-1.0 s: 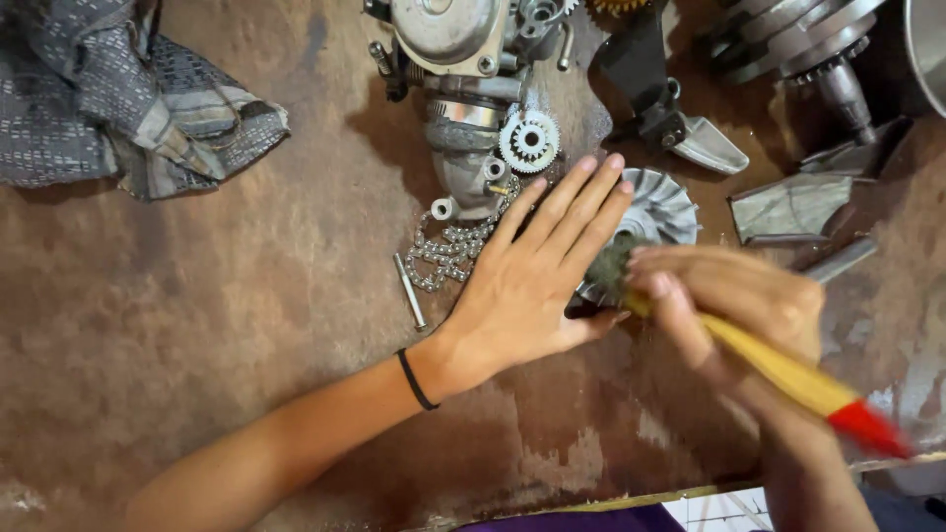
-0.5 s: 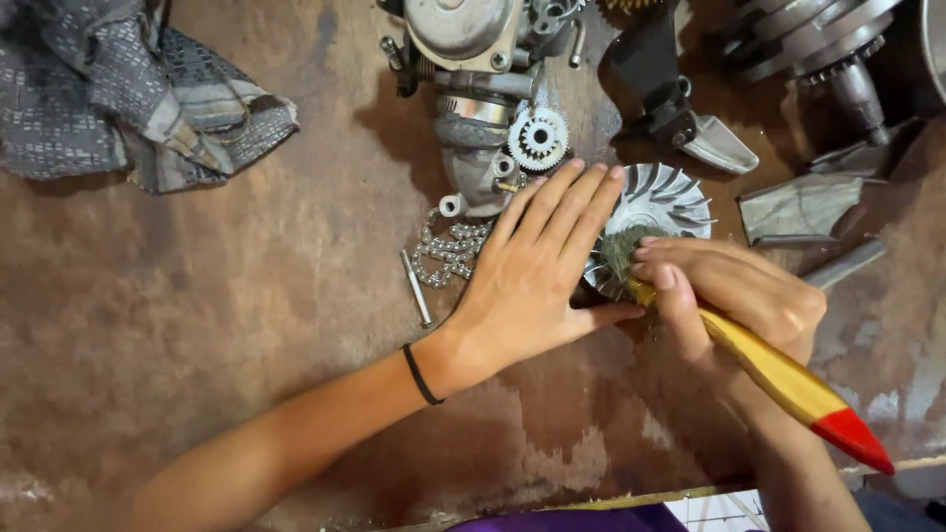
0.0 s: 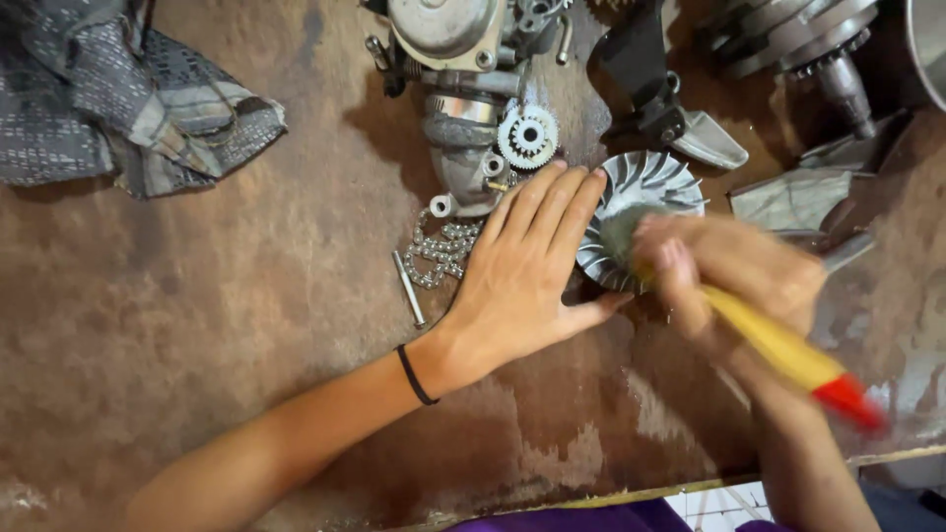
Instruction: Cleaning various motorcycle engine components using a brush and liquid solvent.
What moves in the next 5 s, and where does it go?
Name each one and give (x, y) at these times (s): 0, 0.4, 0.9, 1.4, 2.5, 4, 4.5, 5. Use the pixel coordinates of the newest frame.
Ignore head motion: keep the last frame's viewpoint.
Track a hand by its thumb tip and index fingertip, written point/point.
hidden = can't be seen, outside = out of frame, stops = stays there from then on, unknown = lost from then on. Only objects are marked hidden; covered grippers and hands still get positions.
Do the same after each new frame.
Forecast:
yellow paintbrush with red tip: (746, 322) (767, 310) (725, 304) (853, 290) (843, 298) (737, 278) (739, 255) (724, 186)
silver finned pulley disc: (639, 220) (635, 220) (630, 215) (626, 205) (614, 206) (611, 205) (616, 196) (622, 195)
left hand: (618, 304)/(591, 172) (616, 305)/(587, 178) (614, 300)/(587, 176) (581, 272)/(596, 176) (580, 308)/(606, 258) (594, 296)/(609, 277) stops
right hand: (678, 226)/(661, 236) (674, 221)/(663, 234) (662, 207)/(652, 222) (786, 196)/(746, 202) (739, 251)/(749, 197) (661, 223)/(667, 181) (663, 202)/(667, 169) (642, 177)/(646, 163)

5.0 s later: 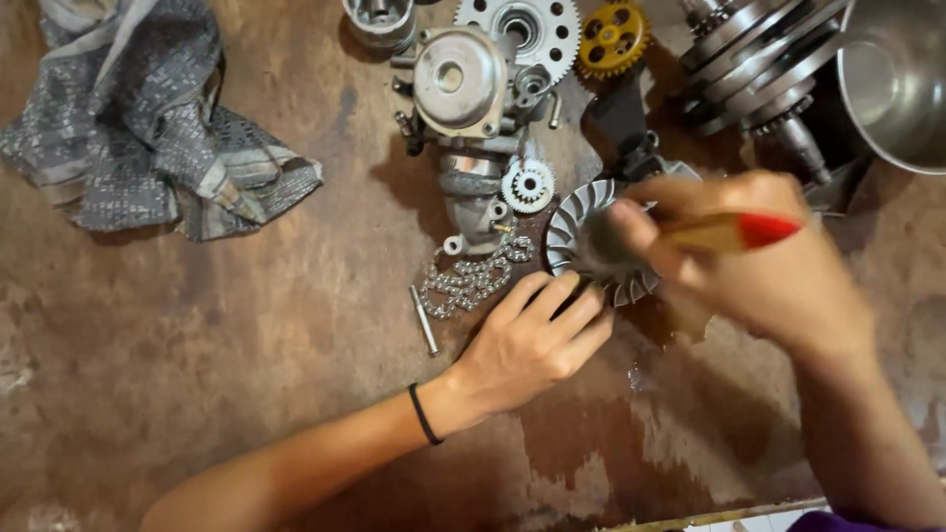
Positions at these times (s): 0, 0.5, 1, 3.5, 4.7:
yellow paintbrush with red tip: (692, 233) (720, 205) (701, 210) outside (675, 253)
left hand: (585, 336)/(599, 310) (585, 332)/(599, 305) (583, 331)/(597, 305) (591, 330)/(611, 301) (602, 405)/(634, 334)
right hand: (621, 226)/(626, 215) (636, 216)/(643, 209) (622, 215)/(636, 207) (918, 226)/(891, 205) (603, 213)/(628, 230)

